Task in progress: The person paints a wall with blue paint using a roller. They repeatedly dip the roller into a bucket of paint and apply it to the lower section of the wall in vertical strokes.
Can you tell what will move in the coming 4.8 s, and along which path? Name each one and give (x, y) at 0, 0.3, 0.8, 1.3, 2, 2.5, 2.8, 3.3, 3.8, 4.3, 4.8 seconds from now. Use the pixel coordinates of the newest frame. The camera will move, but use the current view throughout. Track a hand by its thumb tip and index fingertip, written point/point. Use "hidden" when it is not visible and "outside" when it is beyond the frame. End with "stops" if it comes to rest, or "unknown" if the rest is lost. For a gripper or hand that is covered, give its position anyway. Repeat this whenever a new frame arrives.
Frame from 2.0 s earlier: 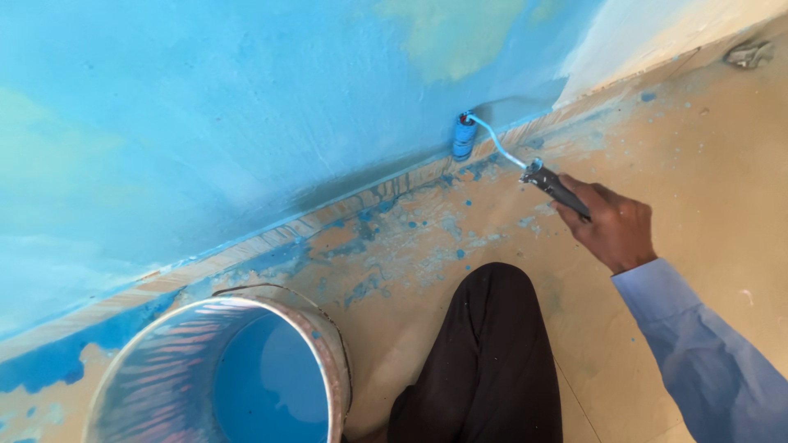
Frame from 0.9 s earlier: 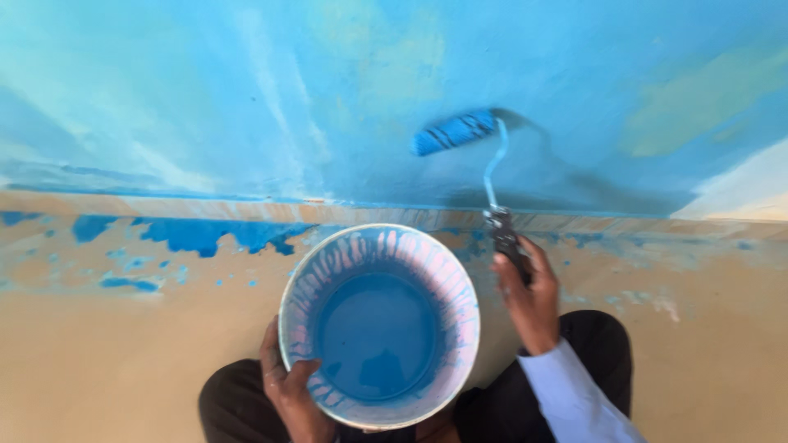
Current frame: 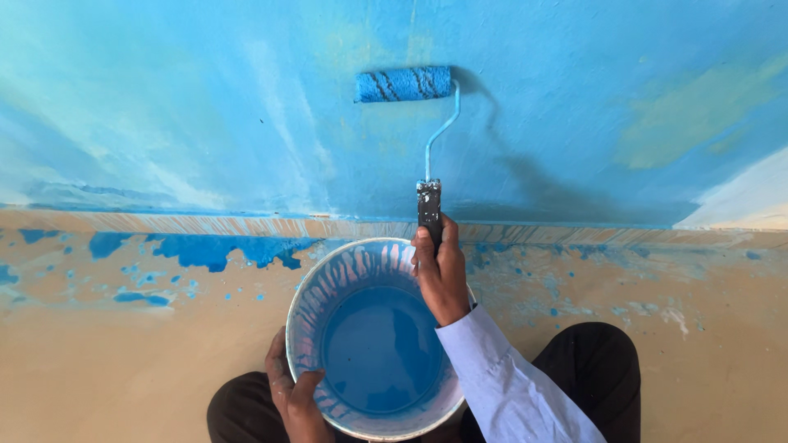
small blue paint roller: (430, 148) (423, 120) (414, 100) (410, 98) (400, 62) (408, 13) (404, 108) (391, 118) (388, 73) (387, 132) (382, 158)
left hand: (316, 373)/(288, 330) (326, 333)/(295, 293) (382, 206)/(400, 210) (384, 207)/(408, 199) (378, 171)/(406, 188) (388, 159)/(421, 167) (389, 215)/(421, 215) (374, 217)/(402, 223) (371, 186)/(398, 195) (369, 235)/(400, 237) (360, 253)/(390, 278)
right hand: (422, 230)/(426, 215) (407, 212)/(413, 195) (390, 188)/(396, 173) (401, 182)/(398, 163) (425, 186)/(411, 157) (415, 169)/(410, 142) (412, 222)/(403, 202) (398, 221)/(386, 211) (393, 195)/(380, 180) (389, 209)/(372, 210) (393, 218)/(397, 211)

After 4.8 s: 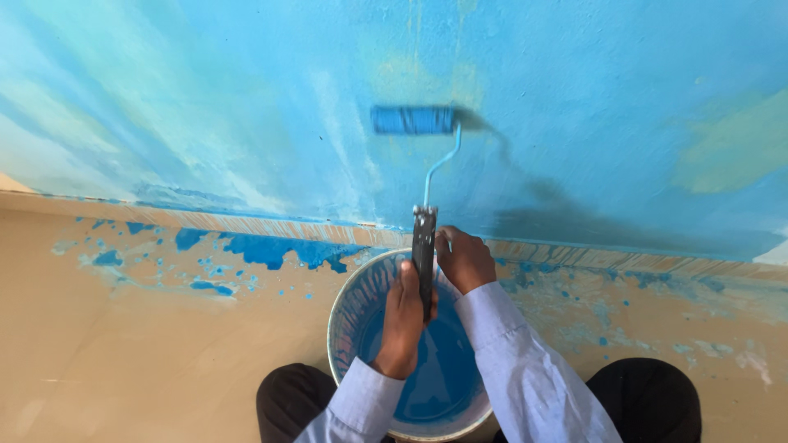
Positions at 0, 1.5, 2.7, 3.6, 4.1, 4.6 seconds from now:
small blue paint roller: (430, 175) (423, 174) (412, 167) (446, 189) (325, 216) (437, 211)
white bucket of blue paint: (420, 343) (433, 343) (456, 341) stops
left hand: (403, 263)/(431, 289) (407, 251)/(424, 271) (385, 252)/(395, 265) (390, 244)/(361, 249) (286, 273)/(261, 276) (385, 258)/(361, 259)
right hand: (438, 232)/(443, 226) (452, 242)/(458, 254) (495, 269)/(496, 281) (493, 272)/(493, 280) (498, 275)/(501, 281) (502, 274)/(507, 281)

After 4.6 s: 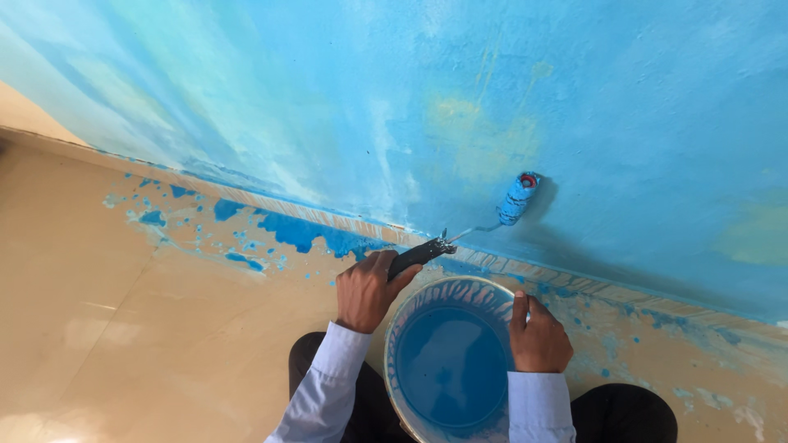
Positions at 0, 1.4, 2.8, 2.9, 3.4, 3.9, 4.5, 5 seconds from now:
small blue paint roller: (470, 230) (368, 224) (468, 228) (437, 220) (425, 215) (443, 209) (471, 200) (378, 172)
left hand: (413, 268)/(389, 264) (329, 271)/(306, 269) (417, 265)/(393, 258) (386, 269)/(361, 258) (375, 267)/(351, 261) (389, 265)/(364, 257) (414, 254)/(387, 246) (330, 239)/(305, 241)
right hand: (522, 296)/(525, 301) (523, 295)/(528, 300) (521, 295)/(523, 298) (518, 296)/(520, 300) (512, 297)/(511, 300) (510, 294)/(509, 300) (515, 290)/(517, 297) (515, 288)/(515, 295)

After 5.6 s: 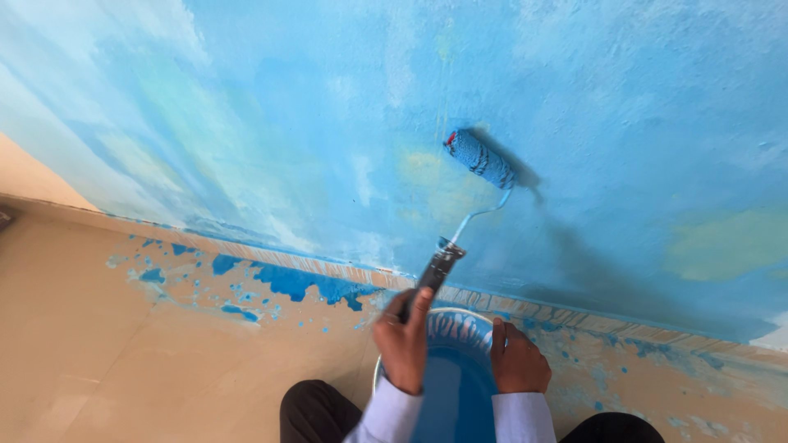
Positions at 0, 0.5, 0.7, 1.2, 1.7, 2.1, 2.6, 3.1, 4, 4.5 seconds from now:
small blue paint roller: (468, 218) (506, 135) (515, 108) (483, 158) (464, 192) (455, 234) (448, 235) (473, 242) (529, 230) (532, 221)
left hand: (424, 296)/(419, 295) (460, 241)/(481, 266) (467, 227)/(490, 256) (449, 253)/(473, 281) (434, 278)/(457, 305) (440, 315)/(453, 321) (442, 318)/(451, 322) (454, 327)/(463, 316) (427, 285)/(432, 278) (490, 273)/(503, 279)
right hand: (500, 322)/(502, 328) (495, 321)/(496, 328) (494, 320)/(496, 329) (497, 322)/(500, 327) (500, 322)/(504, 329) (502, 326)/(501, 333) (496, 321)/(493, 325) (464, 338)/(453, 326) (512, 315)/(489, 316) (507, 302)/(488, 289)

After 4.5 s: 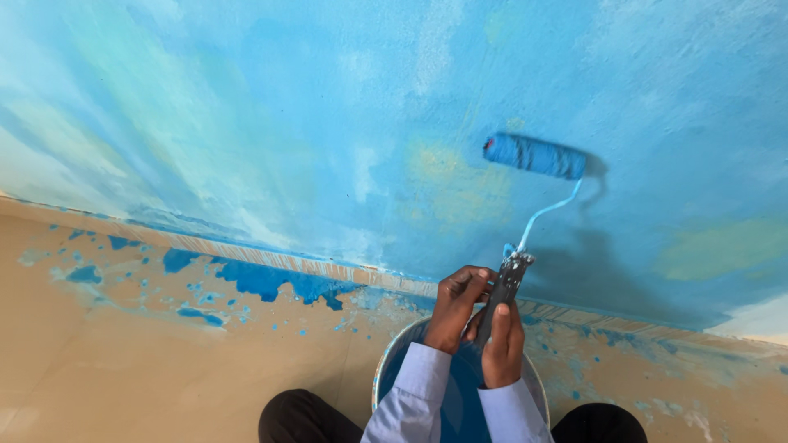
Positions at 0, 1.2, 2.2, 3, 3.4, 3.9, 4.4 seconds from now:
small blue paint roller: (532, 221) (520, 220) (521, 223) (549, 153) (513, 182) (511, 146) (499, 158)
left hand: (486, 273)/(497, 279) (466, 272)/(472, 294) (473, 271)/(487, 286) (468, 265)/(469, 284) (464, 263)/(470, 280) (450, 259)/(458, 271) (454, 259)/(461, 271)
right hand: (507, 305)/(483, 290) (502, 305)/(479, 298) (506, 306)/(484, 304) (525, 260)/(497, 261) (491, 277)/(469, 273) (486, 253)/(464, 250) (477, 262)/(457, 261)

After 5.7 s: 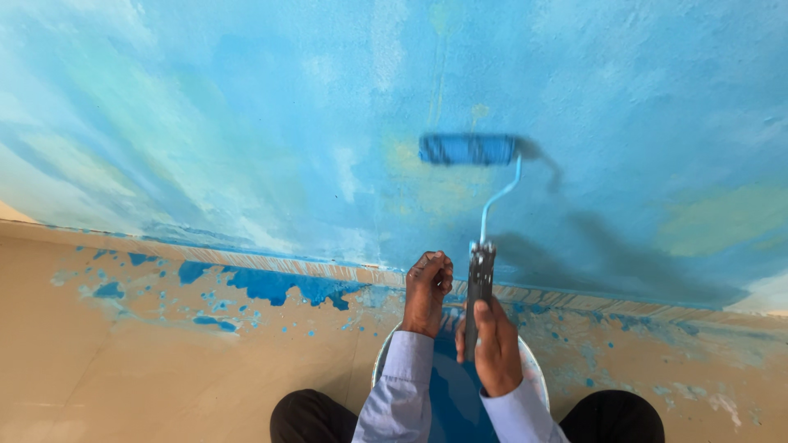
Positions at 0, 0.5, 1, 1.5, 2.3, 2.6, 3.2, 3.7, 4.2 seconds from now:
small blue paint roller: (486, 210) (468, 266) (480, 215) (467, 284) (475, 222) (471, 257) (462, 266) (471, 275) (476, 268)
left hand: (440, 255)/(444, 265) (428, 251)/(433, 263) (422, 250)/(430, 263) (421, 252)/(427, 267) (421, 252)/(426, 266) (421, 254)/(426, 267) (456, 162)/(457, 151) (456, 143)/(466, 130) (400, 230)/(392, 245)
right hand: (483, 301)/(462, 309) (468, 338)/(450, 356) (477, 309)/(457, 323) (471, 344)/(454, 366) (474, 316)/(456, 332) (469, 339)/(455, 350) (453, 348)/(449, 365) (458, 362)/(451, 373) (462, 352)/(454, 363)

